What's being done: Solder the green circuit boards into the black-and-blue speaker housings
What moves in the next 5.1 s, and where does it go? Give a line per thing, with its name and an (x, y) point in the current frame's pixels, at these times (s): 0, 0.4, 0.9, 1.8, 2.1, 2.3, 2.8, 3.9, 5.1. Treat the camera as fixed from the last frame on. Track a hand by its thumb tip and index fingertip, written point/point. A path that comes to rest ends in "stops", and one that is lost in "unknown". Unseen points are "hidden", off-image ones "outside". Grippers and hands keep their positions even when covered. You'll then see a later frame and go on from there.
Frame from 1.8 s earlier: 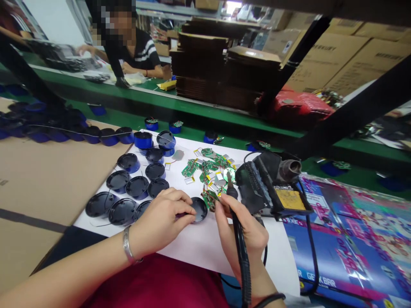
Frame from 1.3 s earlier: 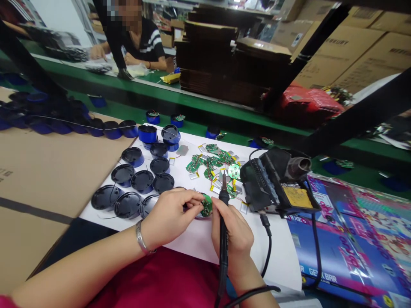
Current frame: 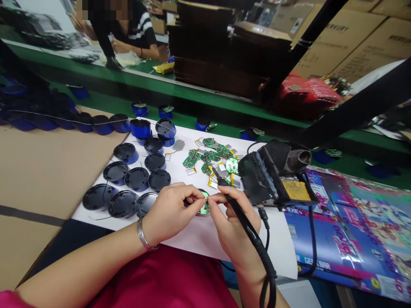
black soldering iron: (245, 224) (244, 225) (244, 226) (267, 228) (280, 254) (266, 261) (255, 260) (248, 259) (223, 237)
left hand: (202, 199)/(206, 203) (203, 199)/(206, 204) (205, 198)/(205, 205) (199, 209)/(200, 217) (199, 209)/(199, 218) (199, 209)/(198, 218) (199, 210)/(198, 218) (198, 209)/(198, 219) (194, 209)/(196, 217)
right hand: (213, 200)/(218, 189) (214, 201)/(219, 189) (215, 200)/(219, 190) (242, 213)/(248, 194) (261, 236)/(267, 236) (250, 245)/(259, 252) (237, 250)/(244, 251) (238, 248)/(245, 251) (209, 220)/(206, 211)

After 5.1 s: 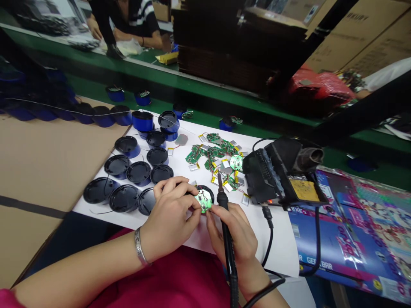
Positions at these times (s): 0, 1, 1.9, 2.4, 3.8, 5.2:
black soldering iron: (227, 235) (277, 228) (268, 229) (270, 223) (242, 216) (281, 241)
black-and-blue speaker housing: (204, 198) (203, 198) (204, 198) (204, 199) (204, 99) (178, 104)
round green circuit board: (204, 201) (203, 200) (204, 200) (204, 202) (209, 95) (190, 95)
left hand: (197, 206)/(199, 214) (194, 201)/(194, 211) (194, 202)/(195, 211) (195, 202)/(195, 210) (200, 111)/(197, 106) (200, 154)/(195, 150)
right hand: (212, 217)/(210, 208) (245, 213)/(257, 218) (239, 219)/(249, 223) (243, 210)/(246, 197) (231, 207)/(232, 199) (257, 219)/(264, 203)

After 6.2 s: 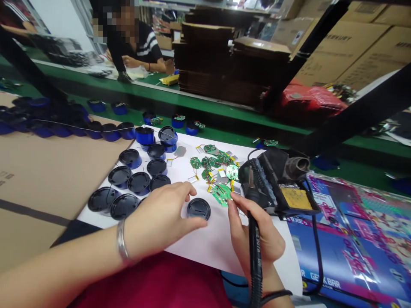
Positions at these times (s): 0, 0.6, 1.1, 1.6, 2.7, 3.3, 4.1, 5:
black soldering iron: (254, 235) (242, 241) (224, 248) (235, 240) (242, 236) (241, 237) (242, 240) (271, 274)
round green circuit board: (222, 193) (213, 204) (200, 214) (202, 212) (203, 215) (202, 219) (203, 219) (202, 214)
left hand: (203, 218)/(196, 197) (201, 222)/(194, 208) (196, 216)/(198, 220) (203, 217)/(206, 224) (203, 214)/(207, 219) (204, 214)/(207, 221) (207, 214)/(209, 218) (198, 219)/(201, 227)
right hand: (230, 201)/(238, 196) (222, 213)/(229, 207) (208, 225)/(208, 218) (210, 220)/(213, 211) (215, 214)/(221, 206) (215, 219)/(221, 209) (216, 219)/(222, 210) (252, 254)/(262, 259)

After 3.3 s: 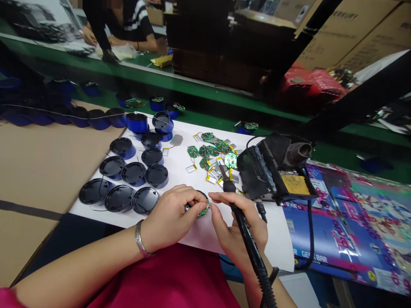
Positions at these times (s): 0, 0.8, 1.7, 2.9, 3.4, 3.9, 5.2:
black soldering iron: (242, 224) (243, 227) (272, 259) (257, 262) (252, 265) (252, 266) (237, 234)
left hand: (204, 202)/(207, 210) (206, 202)/(209, 207) (198, 208)/(201, 215) (195, 208)/(198, 215) stops
right hand: (215, 207)/(222, 197) (216, 207)/(223, 198) (253, 240)/(264, 245) (237, 247)/(247, 247) (235, 252)/(240, 250) (236, 250)/(241, 249) (216, 212)/(212, 206)

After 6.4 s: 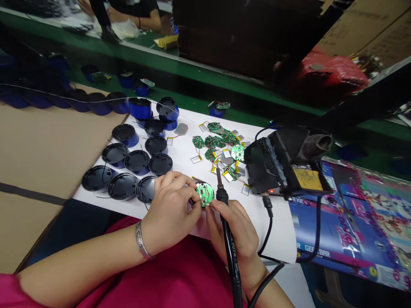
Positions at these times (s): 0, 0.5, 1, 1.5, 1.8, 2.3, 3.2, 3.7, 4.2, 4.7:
black soldering iron: (228, 235) (284, 213) (267, 216) (262, 215) (259, 217) (257, 223) (235, 219) (242, 217) (253, 206) (249, 207)
black-and-blue speaker housing: (204, 194) (201, 195) (197, 195) (194, 195) (194, 194) (192, 194) (195, 195) (209, 195) (241, 95) (238, 92)
round green circuit board: (205, 194) (204, 195) (198, 194) (196, 194) (195, 193) (194, 193) (194, 195) (215, 191) (248, 90) (244, 86)
left hand: (196, 198)/(198, 206) (194, 199)/(196, 207) (196, 199)/(197, 207) (196, 199)/(196, 207) (195, 199)/(196, 208) (195, 198)/(195, 206) (196, 197)/(197, 207) (198, 204)/(199, 201) (226, 113)/(224, 107) (232, 105)/(223, 100)
right hand: (212, 213)/(209, 205) (257, 199)/(263, 199) (238, 210)/(250, 209) (234, 208)/(244, 208) (232, 209)/(240, 211) (234, 214)/(240, 218) (215, 197)/(210, 189) (226, 196)/(225, 188) (242, 197)/(244, 187) (238, 195)/(239, 186)

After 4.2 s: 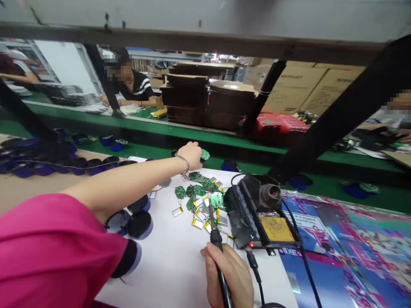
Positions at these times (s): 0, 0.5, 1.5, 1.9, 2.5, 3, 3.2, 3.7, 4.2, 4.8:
black soldering iron: (220, 269) (218, 271) outside outside (230, 276) (227, 277) (236, 265) (218, 269) (193, 297) (210, 284)
black-and-blue speaker housing: (201, 158) (194, 161) (170, 168) stops
round green circuit board: (205, 155) (197, 157) (171, 163) stops
black-and-blue speaker housing: (139, 224) (139, 224) (180, 249) (177, 250) (177, 250) (177, 250) (178, 249) (174, 252) stops
round green circuit board: (191, 191) (191, 191) (191, 191) (194, 191) (191, 214) (190, 229) (207, 224) (193, 227) (176, 250) (177, 251)
left hand: (200, 166)/(198, 160) (202, 161)/(196, 156) (190, 238)/(192, 218) (194, 191)/(189, 185) (191, 217)/(198, 195) (181, 222)/(180, 204) (176, 258)/(188, 236) (175, 274)/(182, 226) (169, 257)/(179, 261) (178, 257)/(183, 258)
right hand: (213, 258)/(207, 247) (210, 255)/(205, 246) (242, 287)/(241, 280) (233, 281)/(233, 272) (203, 237)/(208, 225) (205, 232)/(202, 224) (217, 225)/(219, 215) (203, 230)/(205, 224) (184, 263)/(180, 255) (185, 256)/(187, 242)

